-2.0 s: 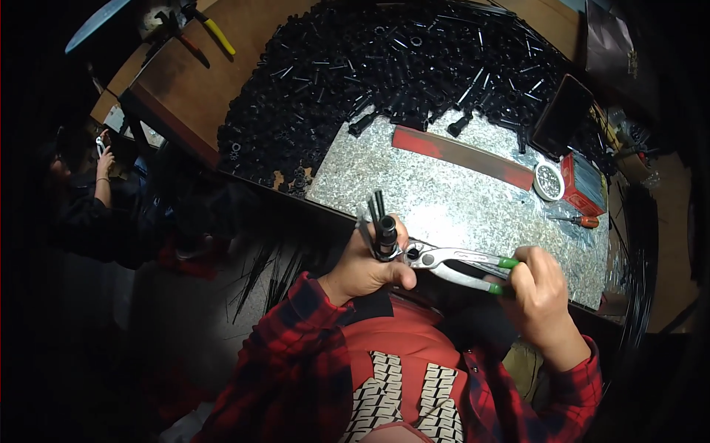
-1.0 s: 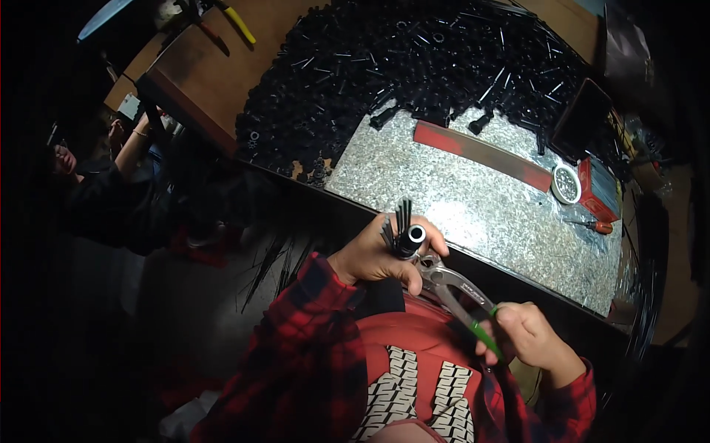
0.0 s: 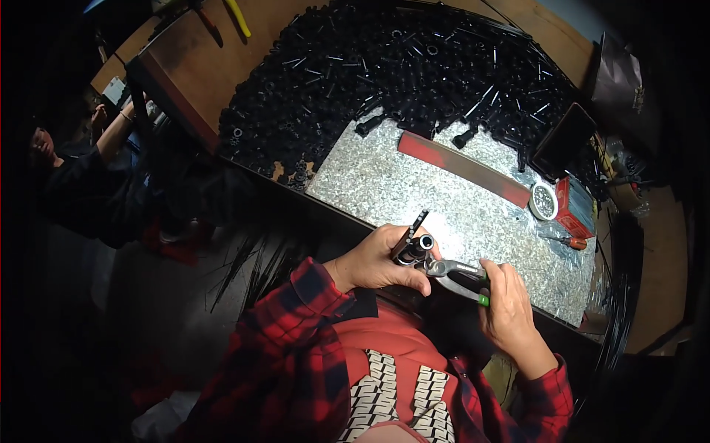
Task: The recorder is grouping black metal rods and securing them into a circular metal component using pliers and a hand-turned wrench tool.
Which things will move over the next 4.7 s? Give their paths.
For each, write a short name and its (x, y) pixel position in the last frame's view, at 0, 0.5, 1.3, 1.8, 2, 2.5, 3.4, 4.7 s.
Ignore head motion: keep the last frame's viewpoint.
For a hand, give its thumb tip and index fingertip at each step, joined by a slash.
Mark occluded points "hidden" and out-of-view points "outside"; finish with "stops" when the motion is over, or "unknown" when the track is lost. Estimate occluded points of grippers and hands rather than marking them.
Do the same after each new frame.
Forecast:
green-handled pincer pliers: (459, 278) (465, 278) (458, 285) (545, 194) (545, 178) (527, 176) (474, 249) (464, 247)
bundle of black metal rods: (412, 244) (418, 242) (409, 235) (378, 227) (382, 233) (380, 240) (407, 251) (396, 253)
left hand: (427, 298)/(436, 257) (432, 293)/(435, 251) (433, 290)/(424, 260) (413, 264)/(404, 229) (416, 270)/(404, 244) (417, 279)/(391, 275) (435, 295)/(426, 244) (424, 299)/(421, 246)
right hand: (487, 303)/(486, 263) (495, 303)/(485, 258) (459, 307)/(469, 297) (545, 225)/(545, 225) (558, 203)/(559, 204) (546, 202)/(549, 198) (427, 273)/(426, 271) (414, 273)/(415, 270)

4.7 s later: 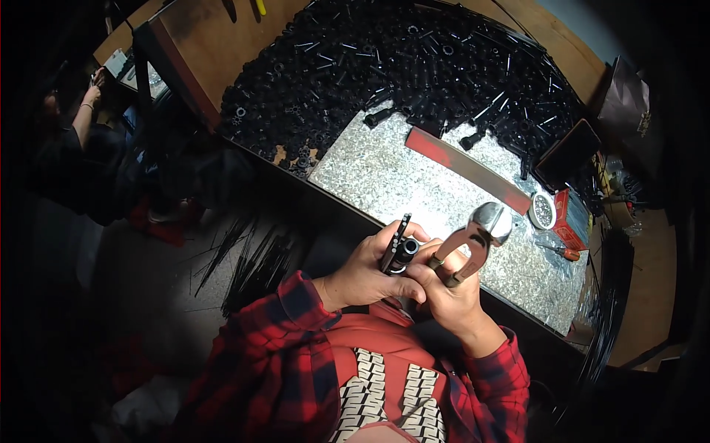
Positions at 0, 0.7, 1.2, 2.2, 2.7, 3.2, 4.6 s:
green-handled pincer pliers: (467, 248) (437, 219) (407, 278) (432, 278) (426, 281) (425, 292) (487, 250)
bundle of black metal rods: (399, 249) (369, 243) (334, 227) (371, 232) (362, 234) (354, 239) (525, 310)
left hand: (425, 298)/(424, 245) (390, 306)/(406, 223) (364, 284)/(391, 231) (410, 286)/(408, 244) (397, 291)/(400, 246) (398, 280)/(393, 261) (397, 255)/(427, 303)
right hand: (415, 271)/(416, 268) (391, 278)/(410, 258) (454, 305)/(439, 261) (472, 304)/(455, 260) (466, 305)/(454, 261) (465, 311)/(446, 275) (526, 318)/(516, 301)

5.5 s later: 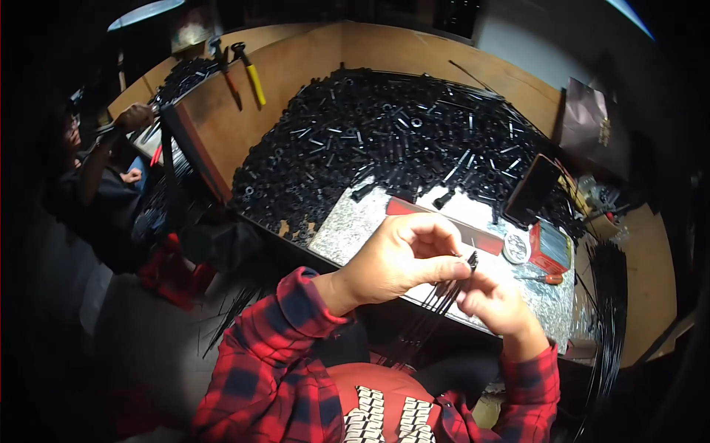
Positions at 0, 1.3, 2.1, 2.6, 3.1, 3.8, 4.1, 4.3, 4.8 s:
bundle of black metal rods: (438, 305) (453, 293) (462, 281) (452, 281) (448, 282) (442, 284) stops
round black notched cap: hidden hidden (328, 206) (447, 221) (455, 230) (453, 242) (453, 235) stops
left hand: (457, 271)/(459, 252) (341, 204)/(336, 202) (325, 214)/(321, 208) (440, 229)/(456, 213) (449, 245)/(465, 223) (442, 243)/(457, 235) (444, 239)/(460, 224) (444, 239)/(458, 224) (443, 238)/(454, 223)
right hand: (451, 298)/(445, 287) (473, 269)/(476, 249) (476, 257)/(483, 256) (458, 267)/(458, 256) (453, 265)/(459, 259) (447, 269)/(442, 263) (448, 269)/(439, 258) (445, 270)/(442, 269) (448, 270)/(439, 262)

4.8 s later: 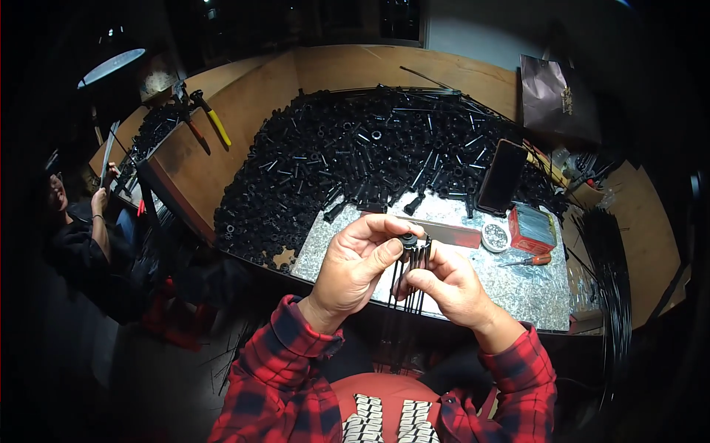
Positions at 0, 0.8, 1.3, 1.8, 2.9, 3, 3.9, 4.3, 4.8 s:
green-handled pincer pliers: (453, 291) (453, 291) (453, 291) (453, 291) (453, 291) (453, 291) (444, 284) (447, 278) (441, 284)
bundle of black metal rods: (407, 291) (405, 312) (395, 290) (368, 292) (367, 297) (367, 297) (328, 276) (332, 287) (356, 309)
round black notched cap: (407, 240) (414, 265) (383, 245) (362, 263) (359, 261) (360, 260) (328, 270) (331, 283) (355, 304)
left hand: (396, 244)/(405, 228) (401, 269)/(422, 225) (386, 260)/(380, 229) (366, 279)/(362, 258) (361, 274)/(362, 252) (361, 273)/(363, 250) (345, 269)/(339, 254) (355, 283)/(347, 285) (386, 321)/(366, 286)
right hand: (413, 273)/(404, 268) (415, 293)/(391, 284) (386, 278)/(389, 273) (368, 291)/(372, 287) (368, 288)/(372, 294) (367, 287)/(373, 292) (436, 305)/(448, 291) (458, 301)/(471, 298) (447, 313)/(460, 306)

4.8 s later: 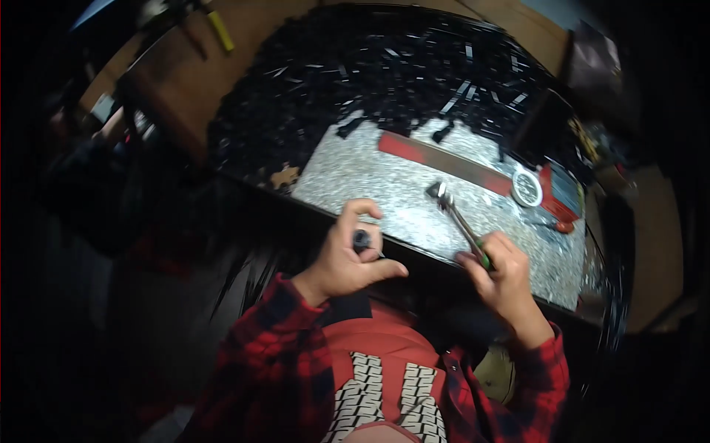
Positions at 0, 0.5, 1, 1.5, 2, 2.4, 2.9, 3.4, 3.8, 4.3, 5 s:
green-handled pincer pliers: (465, 227) (433, 238) (425, 251) (417, 310) (414, 307) (417, 281) (408, 287) (447, 261) (522, 167) (509, 162) (540, 181)
bundle of black metal rods: (362, 245) (368, 251) (361, 250) (363, 272) (368, 266) (368, 262) (360, 260) (370, 256) (369, 269) (368, 271) (376, 261)
round black notched cap: (361, 239) (364, 247) (356, 245) (359, 268) (365, 262) (365, 257) (358, 256) (370, 252) (369, 265) (368, 268) (376, 258)
left hand: (396, 263)/(376, 218) (407, 270)/(379, 213) (404, 264)/(379, 235) (382, 314)/(382, 272) (387, 308)/(388, 266) (396, 302)/(389, 259) (384, 299)/(389, 251) (409, 289)/(398, 236) (408, 306)/(399, 242) (408, 313)/(399, 243) (417, 296)/(409, 224)
right hand: (464, 262)/(480, 256) (465, 234)/(478, 219) (456, 256)/(477, 252) (431, 351)/(428, 330) (441, 325)/(439, 336) (459, 306)/(442, 268) (418, 308)/(425, 291) (466, 267)/(476, 265) (535, 188)/(538, 189) (524, 182)/(530, 179) (521, 184)/(514, 189)

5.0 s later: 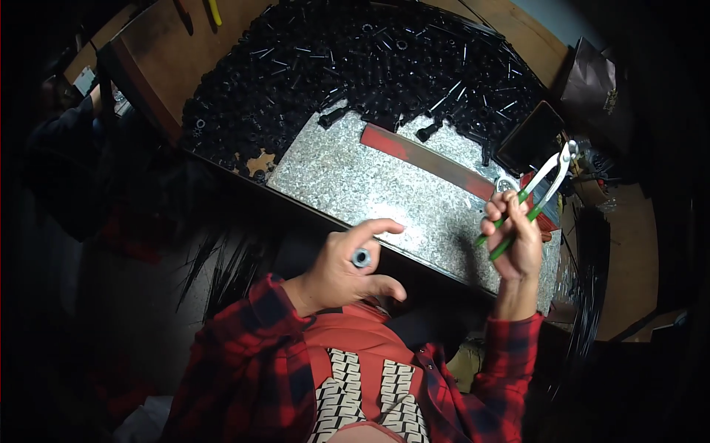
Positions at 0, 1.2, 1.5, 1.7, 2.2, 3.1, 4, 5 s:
green-handled pincer pliers: (535, 197) (459, 267) (455, 272) (454, 276) (447, 284) (451, 279) (431, 281) (418, 278)
bundle of black metal rods: (362, 261) (381, 267) (379, 266) (376, 264) (372, 267) (377, 262) (370, 263) (350, 259)
round black notched cap: (362, 258) (379, 263) (377, 262) (374, 260) (371, 262) (375, 258) (367, 259) (348, 255)
left hand: (403, 301)/(398, 226) (421, 304)/(404, 215) (420, 303)/(403, 213) (419, 302)/(401, 211) (415, 304)/(399, 213) (415, 294)/(394, 209) (408, 292)/(390, 215) (394, 288)/(378, 210)
right hand: (514, 197)/(506, 201) (394, 265)/(394, 260) (392, 268)/(391, 260) (387, 271)/(388, 262) (386, 270)/(387, 266) (389, 267)/(395, 265) (384, 287)/(384, 265) (366, 270)/(366, 258)

